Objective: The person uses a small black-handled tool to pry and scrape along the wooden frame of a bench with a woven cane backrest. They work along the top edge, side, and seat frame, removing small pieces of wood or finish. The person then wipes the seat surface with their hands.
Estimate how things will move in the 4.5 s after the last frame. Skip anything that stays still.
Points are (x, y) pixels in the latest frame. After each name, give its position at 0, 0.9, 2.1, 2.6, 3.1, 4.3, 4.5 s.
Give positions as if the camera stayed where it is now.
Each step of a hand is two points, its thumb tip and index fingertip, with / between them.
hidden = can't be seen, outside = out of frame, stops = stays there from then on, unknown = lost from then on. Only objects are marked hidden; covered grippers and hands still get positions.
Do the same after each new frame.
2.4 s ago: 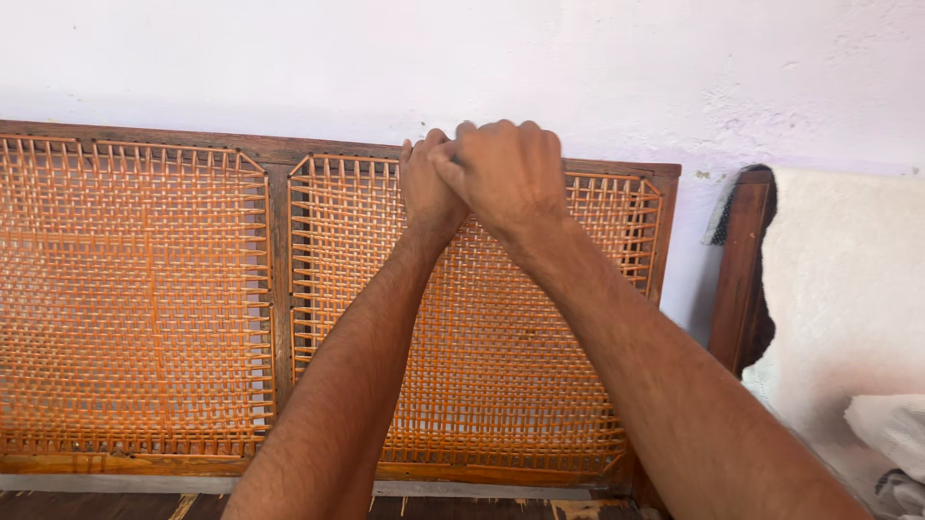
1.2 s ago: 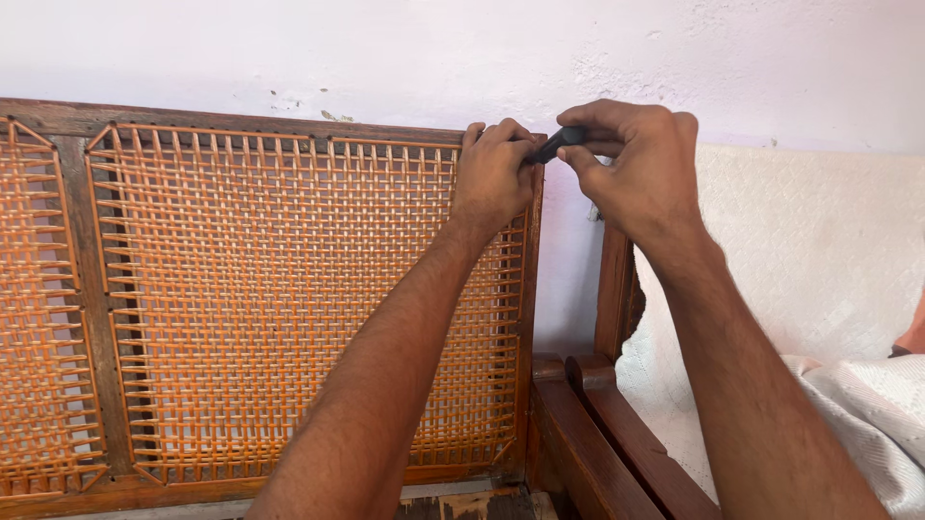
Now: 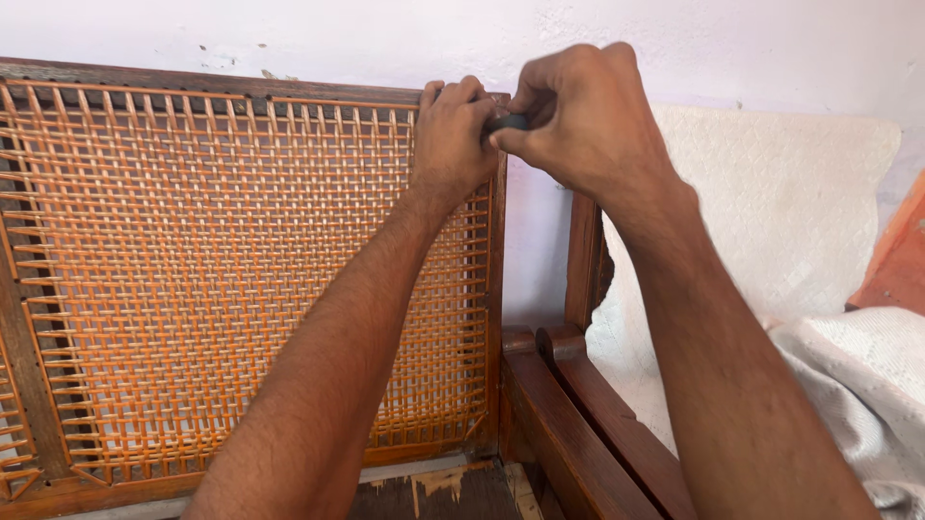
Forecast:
small black-handled screwdriver: (502, 124) (512, 121) (495, 122) (517, 107) (502, 107) (516, 116) (514, 101)
right hand: (510, 129)/(524, 110) (516, 124)/(534, 119) (513, 131)/(501, 96) (511, 102)/(536, 107) (510, 122)/(519, 103) (535, 97)/(541, 90) (527, 109)/(522, 79)

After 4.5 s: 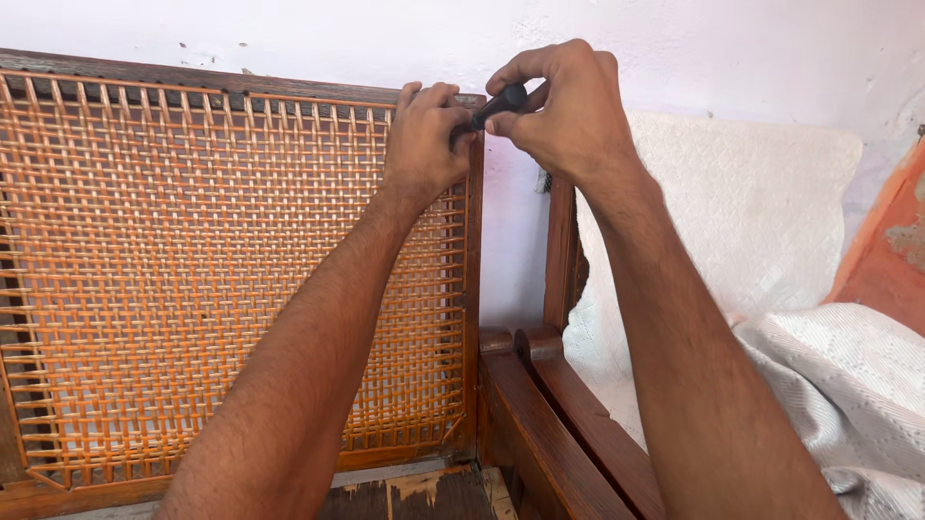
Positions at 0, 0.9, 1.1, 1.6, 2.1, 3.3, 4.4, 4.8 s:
small black-handled screwdriver: (491, 108) (481, 124) (481, 109) stops
right hand: (502, 114)/(497, 87) (487, 97)/(502, 86) (471, 124)/(483, 104) (507, 100)/(510, 73) (508, 132)/(504, 97) (500, 97)/(491, 68) (485, 90)/(511, 83) (490, 96)/(496, 60)

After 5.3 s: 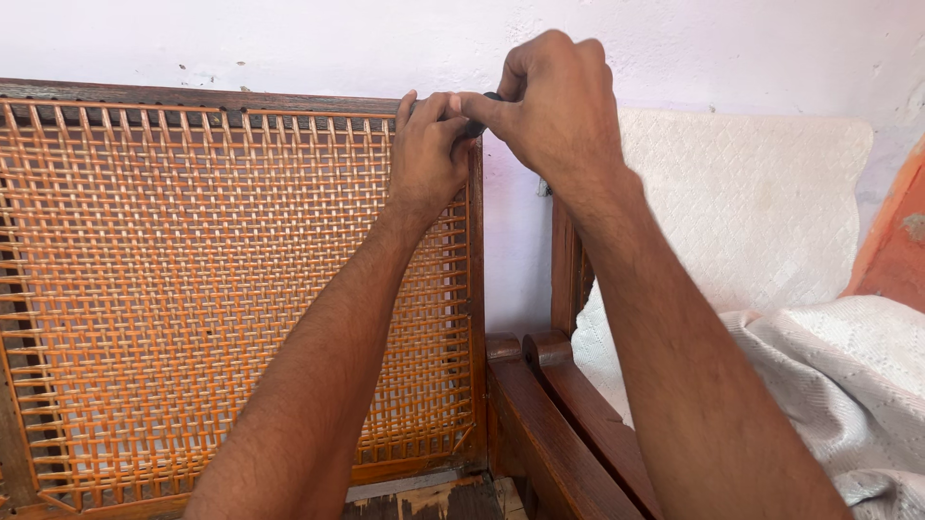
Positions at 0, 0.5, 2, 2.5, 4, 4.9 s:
small black-handled screwdriver: (480, 114) (481, 106) (491, 369) (492, 356) (486, 339) (486, 366)
left hand: (468, 141)/(472, 129) (473, 140)/(472, 124) (466, 341)/(471, 325) (468, 316)/(473, 308) (475, 306)/(468, 310) (472, 310)/(471, 315)
right hand: (469, 93)/(510, 104) (472, 117)/(478, 90) (504, 407)/(520, 402) (496, 392)/(512, 391) (496, 394)/(502, 362) (511, 394)/(495, 353)

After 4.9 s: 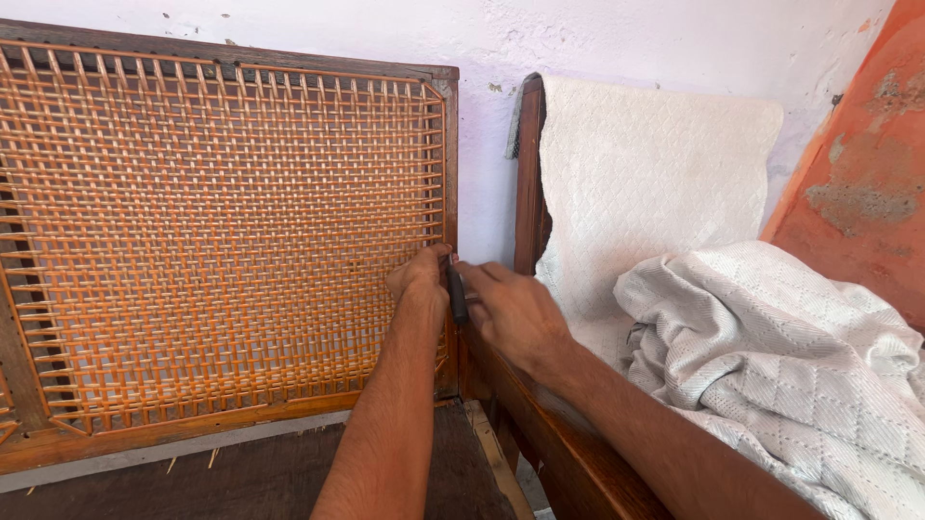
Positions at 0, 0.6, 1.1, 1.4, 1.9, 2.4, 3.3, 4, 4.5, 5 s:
small black-handled screwdriver: (457, 292) (471, 260) (458, 263) (459, 273) (457, 277) (460, 274) (459, 269) (452, 268) (451, 268) (456, 260)
left hand: (445, 249)/(443, 254) (444, 263)/(446, 253) (433, 259)/(439, 257) (435, 260)/(449, 259) (439, 266)/(457, 256) (437, 260)/(452, 255) (438, 261)/(450, 259) (448, 262)/(449, 259) (446, 274)/(448, 257) (450, 270)/(447, 259)
right hand: (478, 308)/(465, 276) (489, 276)/(483, 261) (469, 269)/(470, 265) (465, 295)/(470, 273) (444, 306)/(478, 297) (459, 295)/(465, 273) (462, 291)/(475, 276) (456, 284)/(454, 260) (443, 292)/(463, 269) (456, 288)/(452, 272)

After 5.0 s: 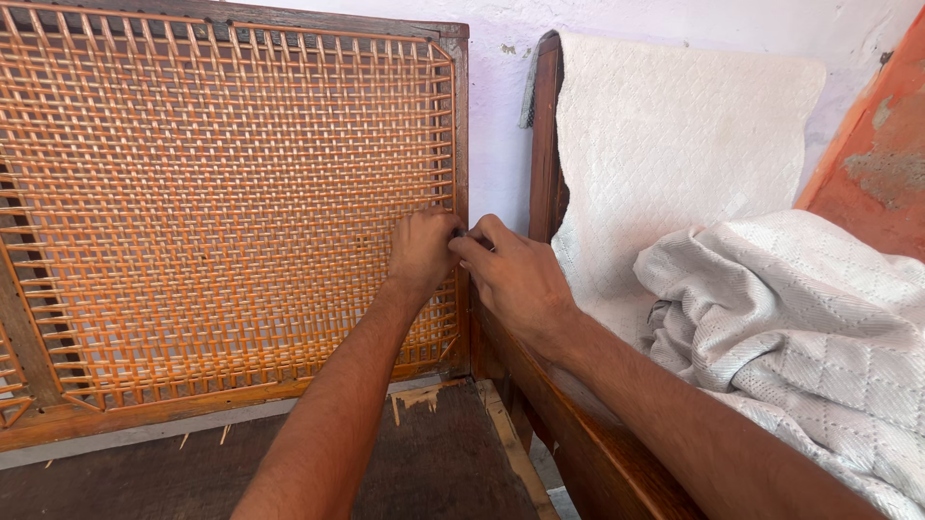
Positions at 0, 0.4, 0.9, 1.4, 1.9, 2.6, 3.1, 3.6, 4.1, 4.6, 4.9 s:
small black-handled screwdriver: (467, 237) (468, 241) (460, 247) (467, 241) (464, 240) (476, 276) (546, 511) (586, 514) (595, 510) (579, 501) (573, 511)
left hand: (461, 249)/(457, 237) (452, 235)/(459, 231) (459, 244)/(458, 234) (448, 235)/(457, 227) (454, 245)/(459, 232) (470, 303)/(465, 296) outside outside outside outside outside
right hand: (467, 266)/(462, 249) (465, 260)/(479, 237) (471, 266)/(464, 244) (464, 262)/(476, 229) (485, 272)/(467, 246) (470, 282)/(476, 265) (534, 494)/(512, 454) outside/(599, 500) outside/(588, 505) outside/(580, 489) outside/(572, 501)

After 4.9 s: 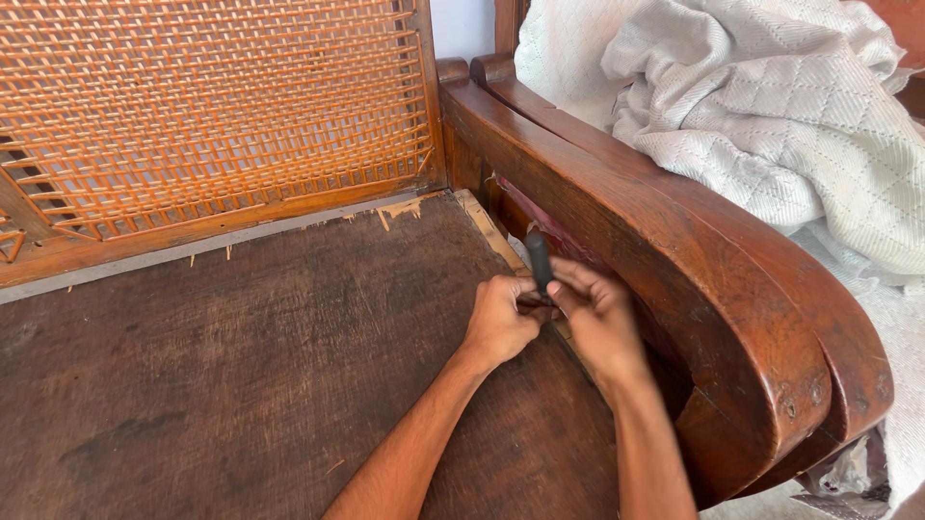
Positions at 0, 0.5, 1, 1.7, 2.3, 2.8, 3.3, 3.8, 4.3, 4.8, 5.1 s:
small black-handled screwdriver: (541, 269) (518, 279) (495, 289) (536, 266) (565, 280) (558, 281) (553, 271) (554, 266) (570, 270) (556, 265) (579, 261)
left hand: (541, 314)/(551, 298) (533, 292)/(545, 299) (525, 297)/(524, 302) (553, 324)/(558, 293) (549, 319)/(557, 306) (542, 321)/(537, 319) (541, 322)/(549, 308) (554, 318)/(552, 307) (553, 317)/(554, 306) (564, 314)/(567, 296) (554, 315)/(567, 299)
right hand: (548, 284)/(539, 257) (508, 314)/(502, 266) (500, 301)/(505, 270) (520, 275)/(549, 256) (557, 303)/(563, 281) (542, 295)/(554, 250) (536, 278)/(557, 251) (544, 271)/(556, 240) (544, 268)/(569, 236) (537, 272)/(562, 236) (556, 263)/(579, 256)

